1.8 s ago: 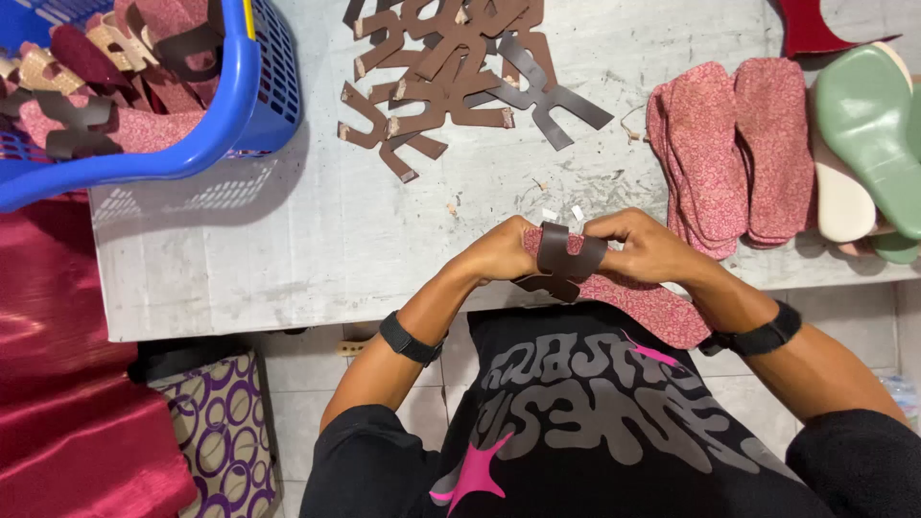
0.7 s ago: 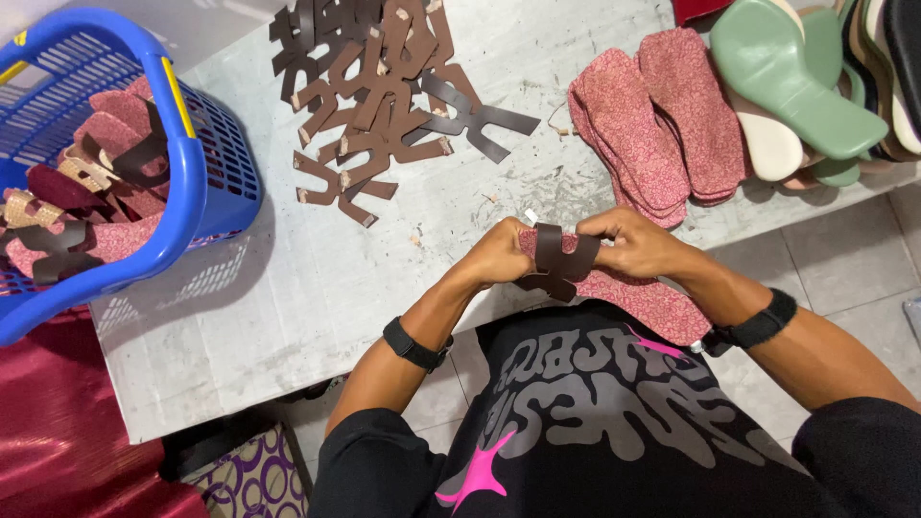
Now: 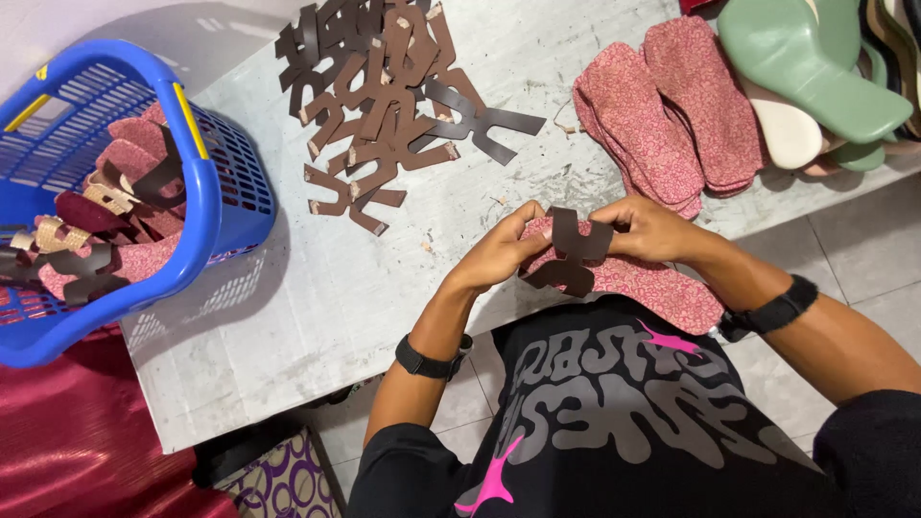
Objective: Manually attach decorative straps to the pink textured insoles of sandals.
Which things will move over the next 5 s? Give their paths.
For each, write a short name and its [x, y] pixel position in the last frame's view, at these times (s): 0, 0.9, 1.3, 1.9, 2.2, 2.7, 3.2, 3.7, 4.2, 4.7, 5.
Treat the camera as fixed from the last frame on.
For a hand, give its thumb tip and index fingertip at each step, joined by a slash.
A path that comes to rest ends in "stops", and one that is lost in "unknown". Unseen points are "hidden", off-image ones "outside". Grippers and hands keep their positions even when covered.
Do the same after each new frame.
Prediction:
pink insole with dark brown strap: [619, 275] [622, 276] [614, 276] [606, 274] [603, 275] [600, 275] [595, 277] stops
left hand: [552, 229]/[548, 235] [555, 236]/[558, 232] [547, 231]/[558, 228] [529, 229]/[545, 238] [524, 230]/[542, 234] [522, 224]/[541, 243] [520, 225]/[548, 245] [515, 222]/[542, 238] [527, 239]/[538, 244] [533, 248]/[538, 246] [533, 254]/[536, 243]
right hand: [588, 245]/[586, 253] [591, 244]/[598, 252] [585, 238]/[584, 248] [585, 247]/[573, 250] [584, 244]/[577, 251] [584, 242]/[577, 248] [587, 245]/[592, 252] [575, 243]/[576, 251] [572, 243]/[571, 249] [567, 247]/[570, 254] [561, 250]/[559, 258]

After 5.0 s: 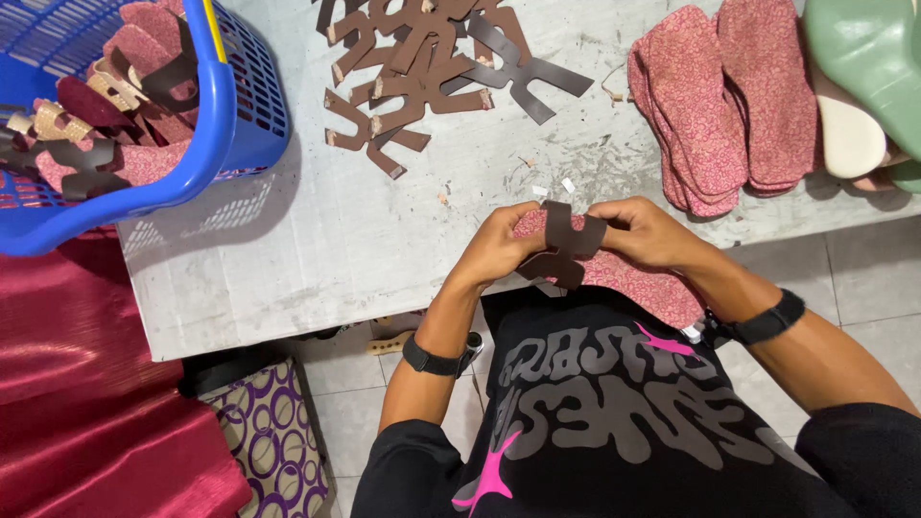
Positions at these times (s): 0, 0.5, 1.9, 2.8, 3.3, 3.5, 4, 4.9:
pink insole with dark brown strap: [609, 269] [605, 274] [588, 240] [391, 222] [313, 213] [284, 202] [170, 181] [108, 143]
left hand: [555, 236]/[560, 224] [548, 241]/[558, 223] [528, 245]/[530, 226] [326, 250]/[330, 238] [246, 237]/[254, 222] [217, 232]/[230, 215] [96, 211]/[92, 193] [50, 169]/[47, 163]
right hand: [585, 235]/[580, 243] [578, 250]/[576, 263] [576, 221]/[568, 216] [378, 211]/[372, 207] [302, 204]/[303, 200] [272, 194]/[265, 188] [161, 167]/[147, 159] [87, 108]/[72, 108]

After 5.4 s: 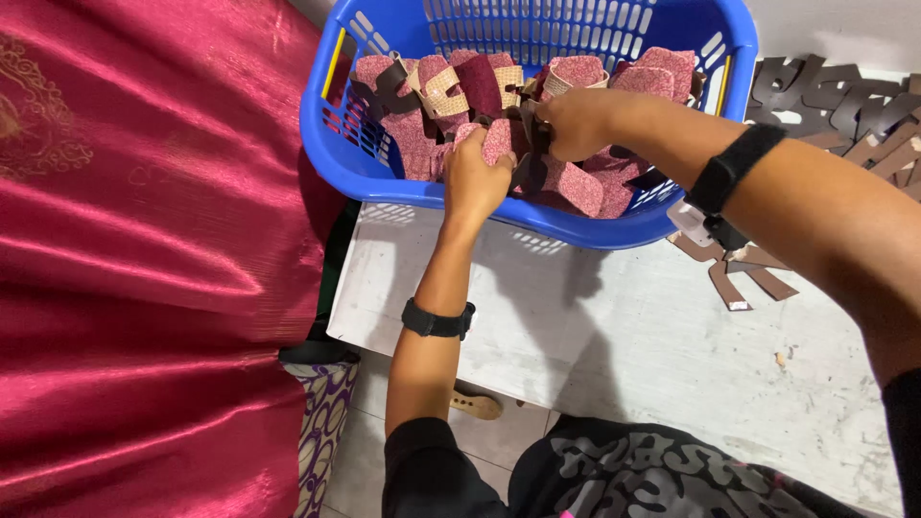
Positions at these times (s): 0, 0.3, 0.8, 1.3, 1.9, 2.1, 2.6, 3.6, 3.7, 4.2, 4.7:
left hand: [510, 155]/[485, 131] [507, 155]/[481, 127] [506, 157]/[481, 134] [503, 157]/[479, 132] [493, 150]/[474, 152] [491, 147]/[474, 154] [480, 152]/[465, 154] [604, 337]/[602, 339] [635, 347]/[634, 348] [917, 442]/[898, 438] outside
right hand: [564, 148]/[553, 125] [552, 158]/[550, 138] [549, 151]/[544, 133] [545, 150]/[542, 138] [545, 151]/[538, 135] [546, 148]/[539, 132] [566, 142]/[568, 146] outside/[915, 399] outside outside outside

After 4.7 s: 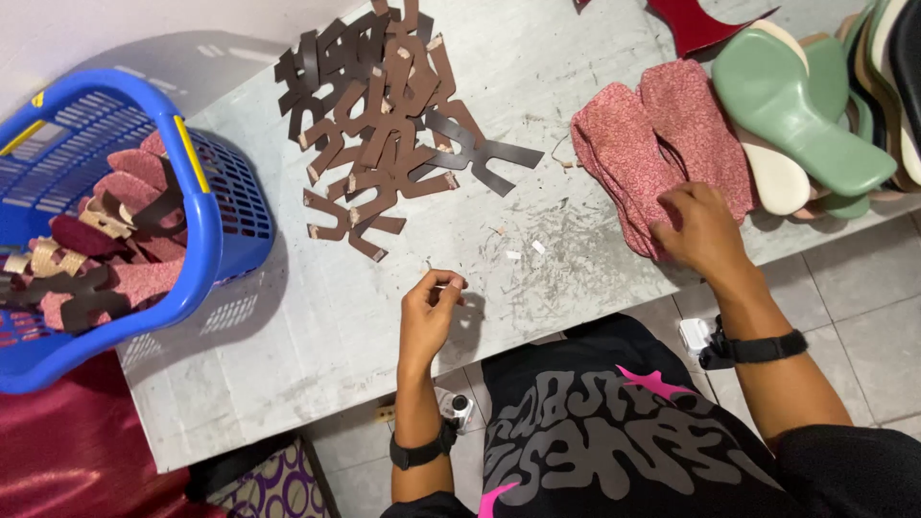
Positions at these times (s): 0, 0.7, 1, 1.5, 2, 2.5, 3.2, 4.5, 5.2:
pink textured insole: [635, 161] [626, 169] [602, 170] [513, 233] [469, 254] [411, 244] [366, 255] [336, 250] [349, 259]
left hand: [458, 281]/[461, 283] [497, 271]/[503, 274] [536, 244]/[536, 240] [493, 239]/[509, 244] [454, 261]/[468, 261] [406, 257]/[412, 255] [360, 262]/[369, 259] [325, 254]/[335, 255] [342, 266]/[349, 277]
right hand: [657, 221]/[663, 198] [639, 236]/[657, 204] [630, 242]/[647, 214] [559, 299]/[554, 260] [510, 308]/[502, 275] [429, 297]/[425, 268] [351, 256]/[356, 244] [335, 101]/[325, 73] [391, 166]/[385, 159]

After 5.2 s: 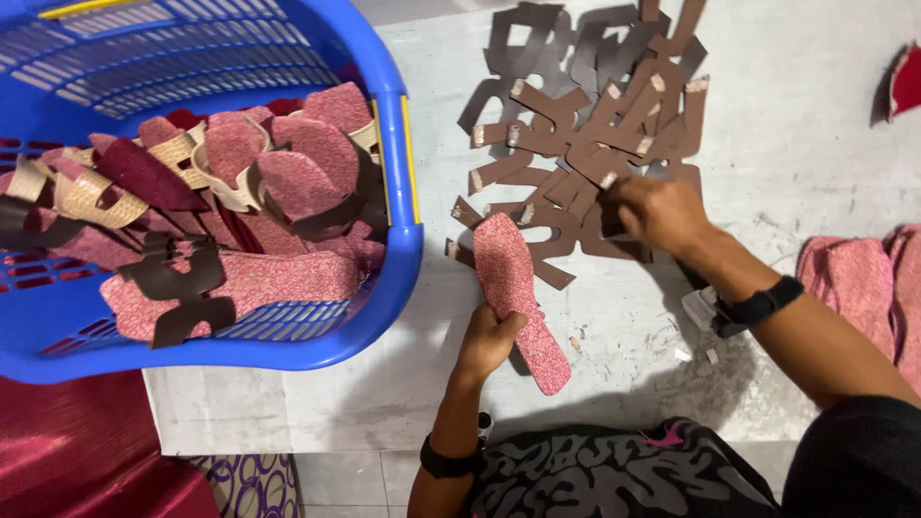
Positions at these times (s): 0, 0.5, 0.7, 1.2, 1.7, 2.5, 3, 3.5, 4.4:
pink textured insole: [517, 301] [513, 301] [508, 302] [514, 313] [565, 341] [738, 500] outside outside outside
dark brown H-shaped strap: hidden hidden [582, 139] [614, 151] [686, 292] outside [842, 502] [880, 515] outside
left hand: [521, 318]/[517, 328] [517, 321]/[512, 329] [510, 320]/[508, 329] [515, 332]/[517, 333] [566, 360]/[567, 351] outside/[729, 462] outside/[775, 498] outside [809, 511]/[802, 478]
right hand: [625, 210]/[617, 195] [595, 133]/[587, 117] [561, 159]/[570, 109] [617, 178]/[629, 109] [686, 301]/[676, 276] outside [856, 500]/[855, 493] [896, 516]/[891, 505] outside

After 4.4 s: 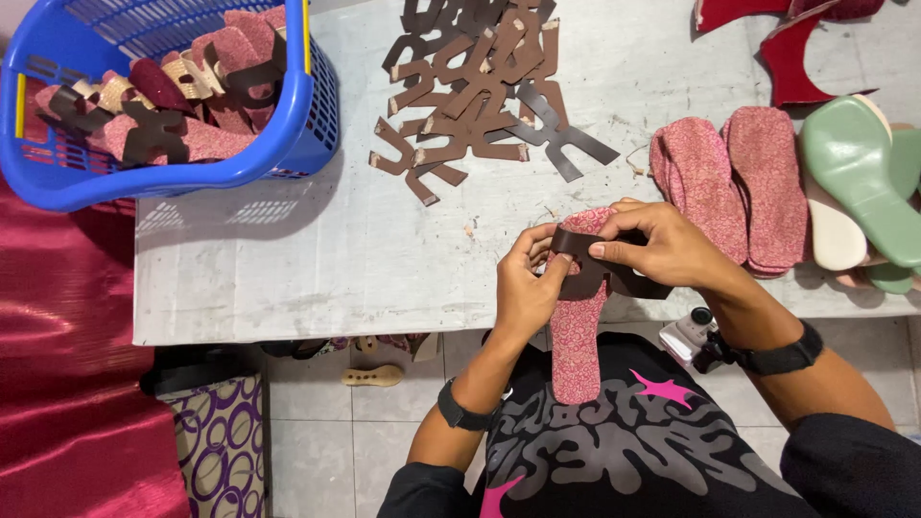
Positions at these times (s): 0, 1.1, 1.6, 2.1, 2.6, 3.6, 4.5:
pink textured insole: [580, 302] [555, 305] [572, 292] [571, 279] [568, 285] [565, 308] [561, 279]
dark brown H-shaped strap: [597, 265] [568, 261] [581, 277] [586, 288] [585, 290] [592, 286] [597, 259]
left hand: [567, 254]/[561, 231] [529, 262]/[520, 242] [559, 269]/[544, 251] [559, 261]/[547, 244] [554, 259]/[544, 239] [568, 268]/[565, 244] [547, 263]/[530, 224]
right hand: [594, 254]/[603, 252] [605, 232]/[605, 215] [613, 223]/[611, 197] [631, 245]/[611, 228] [614, 241]/[596, 234] [598, 261]/[596, 258] [612, 238]/[605, 236]

